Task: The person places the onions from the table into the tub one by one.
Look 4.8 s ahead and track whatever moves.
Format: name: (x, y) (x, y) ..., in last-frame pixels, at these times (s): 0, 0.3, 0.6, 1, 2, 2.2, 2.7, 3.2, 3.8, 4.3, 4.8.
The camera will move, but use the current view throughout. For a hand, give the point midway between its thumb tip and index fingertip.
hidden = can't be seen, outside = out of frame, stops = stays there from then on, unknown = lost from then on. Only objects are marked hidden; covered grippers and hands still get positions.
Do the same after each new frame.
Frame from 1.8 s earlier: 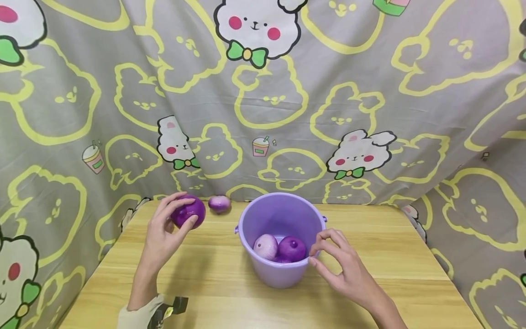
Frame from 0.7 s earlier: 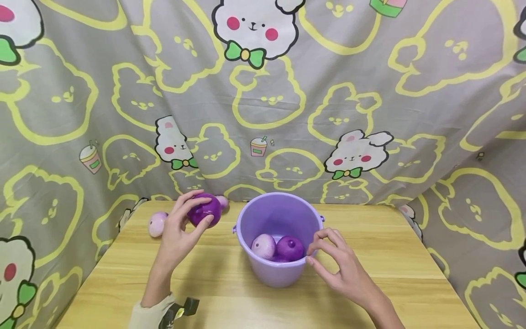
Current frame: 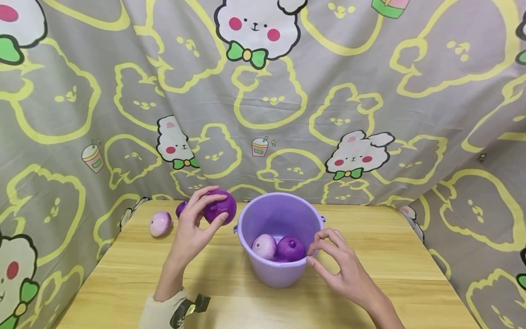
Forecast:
purple and white onion: (219, 207) (225, 207) (233, 207) (239, 206) (262, 209) (265, 210) (269, 211) (271, 211) (293, 246) stops
left hand: (226, 208) (231, 207) (241, 208) (249, 209) (273, 214) (276, 216) (280, 216) (281, 216) (281, 215) (274, 213) (261, 208)

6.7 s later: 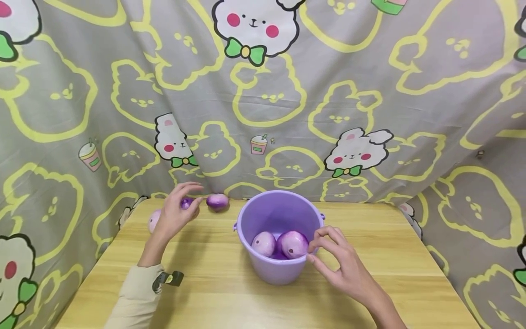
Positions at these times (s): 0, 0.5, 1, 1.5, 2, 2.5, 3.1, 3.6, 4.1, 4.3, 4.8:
left hand: (201, 195) (190, 197) (180, 199) (170, 202) (165, 206) (161, 212) (160, 214) (163, 217) (163, 220) (162, 221) (158, 220)

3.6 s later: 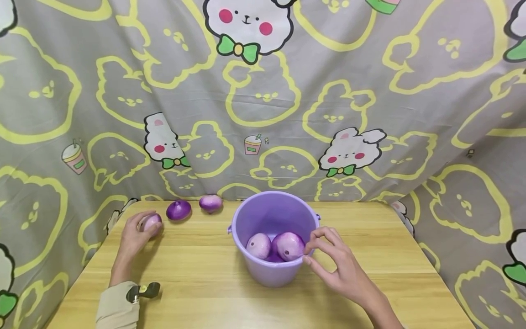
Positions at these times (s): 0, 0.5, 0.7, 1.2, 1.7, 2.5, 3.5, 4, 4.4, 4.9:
pale purple onion: (150, 223) (151, 224) (150, 225) (146, 225) (145, 224) (144, 220) (144, 216) (144, 214) (145, 212) (147, 210)
left hand: (154, 220) (154, 223) (153, 224) (149, 224) (148, 222) (146, 218) (146, 215) (147, 212) (149, 210) (151, 208)

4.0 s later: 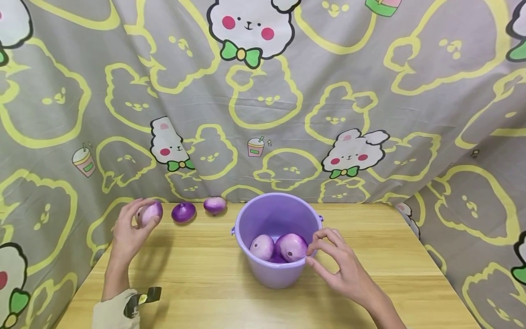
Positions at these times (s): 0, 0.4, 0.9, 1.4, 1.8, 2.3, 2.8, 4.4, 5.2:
pale purple onion: (150, 214) (150, 212) (152, 210) (155, 207) (159, 206) (167, 206) (173, 206) (191, 208) (209, 211)
left hand: (153, 213) (155, 211) (156, 209) (158, 207) (162, 208) (173, 208) (178, 209) (195, 215) (213, 219)

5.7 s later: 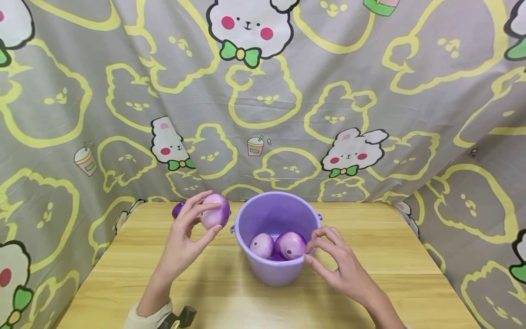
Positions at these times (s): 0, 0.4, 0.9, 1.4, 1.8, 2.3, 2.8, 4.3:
pale purple onion: (215, 211) (223, 211) (231, 211) (244, 210) (250, 209) (254, 209) (263, 214) (257, 238)
left hand: (219, 219) (227, 218) (236, 218) (251, 218) (256, 216) (261, 216) (264, 216) (243, 211)

